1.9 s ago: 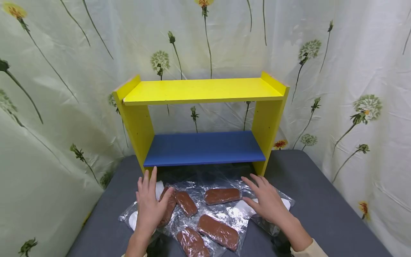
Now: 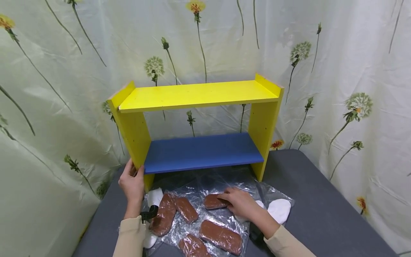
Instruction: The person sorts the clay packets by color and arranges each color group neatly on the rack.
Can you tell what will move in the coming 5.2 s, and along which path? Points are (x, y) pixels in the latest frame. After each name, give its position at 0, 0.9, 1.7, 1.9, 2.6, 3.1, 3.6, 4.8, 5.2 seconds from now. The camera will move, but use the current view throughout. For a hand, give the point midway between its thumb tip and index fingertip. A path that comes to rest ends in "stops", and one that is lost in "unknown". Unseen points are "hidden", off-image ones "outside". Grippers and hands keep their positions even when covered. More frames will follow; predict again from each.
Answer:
brown clay packet in clear bag: (217, 201) (216, 195) (214, 182) (215, 178) (220, 155) (224, 133) (229, 99) (248, 86) (249, 86)
right hand: (220, 203) (219, 194) (219, 191) (222, 187) (228, 166) (232, 147) (235, 110) (248, 84) (247, 94)

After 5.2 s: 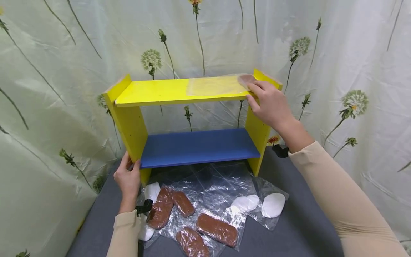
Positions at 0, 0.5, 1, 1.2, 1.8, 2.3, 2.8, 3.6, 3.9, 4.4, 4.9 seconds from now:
right hand: (246, 90) (244, 95) (248, 92) (247, 97) (232, 136) (221, 168) (217, 191) (213, 226) (213, 233) (214, 238) (218, 231)

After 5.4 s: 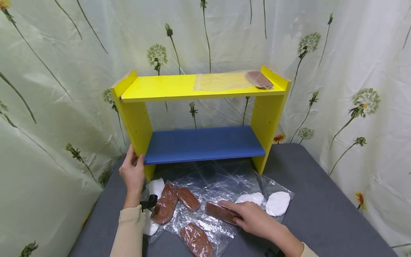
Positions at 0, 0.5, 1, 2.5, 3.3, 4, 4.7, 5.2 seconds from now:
brown clay packet in clear bag: (223, 213) (223, 210) (222, 204) (212, 151) (213, 104) (214, 70) (222, 50) (230, 71)
right hand: (225, 214) (226, 213) (227, 210) (224, 157) (222, 112) (222, 78) (227, 57) (229, 69)

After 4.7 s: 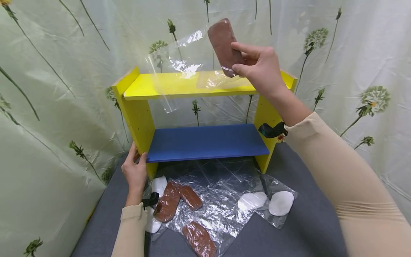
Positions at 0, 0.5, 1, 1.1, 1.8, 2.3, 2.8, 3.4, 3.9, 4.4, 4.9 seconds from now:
brown clay packet in clear bag: (225, 47) (234, 68) (232, 78) stops
right hand: (231, 54) (233, 66) (234, 75) (233, 76) (230, 82) (230, 86) (220, 122) (200, 160) (190, 179) (182, 197) (181, 202)

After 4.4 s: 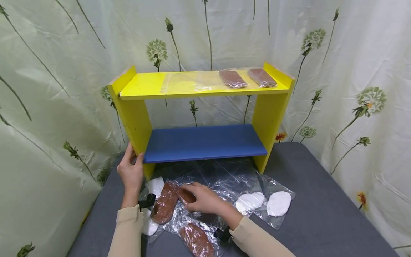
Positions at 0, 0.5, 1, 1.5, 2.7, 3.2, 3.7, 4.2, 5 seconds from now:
small brown clay packet in clear bag: (187, 197) (186, 198) (184, 196) (189, 189) (188, 168) (189, 152) (191, 132) (192, 114) (194, 85)
right hand: (180, 198) (178, 203) (182, 199) (189, 191) (184, 172) (186, 159) (190, 136) (190, 119) (189, 87)

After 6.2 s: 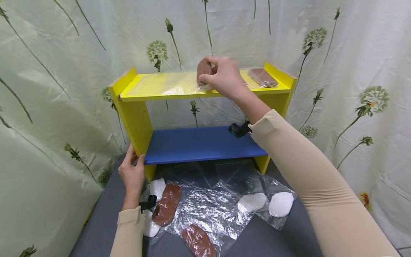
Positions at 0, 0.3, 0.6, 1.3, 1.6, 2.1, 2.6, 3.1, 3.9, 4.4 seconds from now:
right hand: (199, 73) (196, 79) (194, 79) (211, 70) (232, 73) (266, 88) (289, 113) (279, 136) (270, 145) (269, 146)

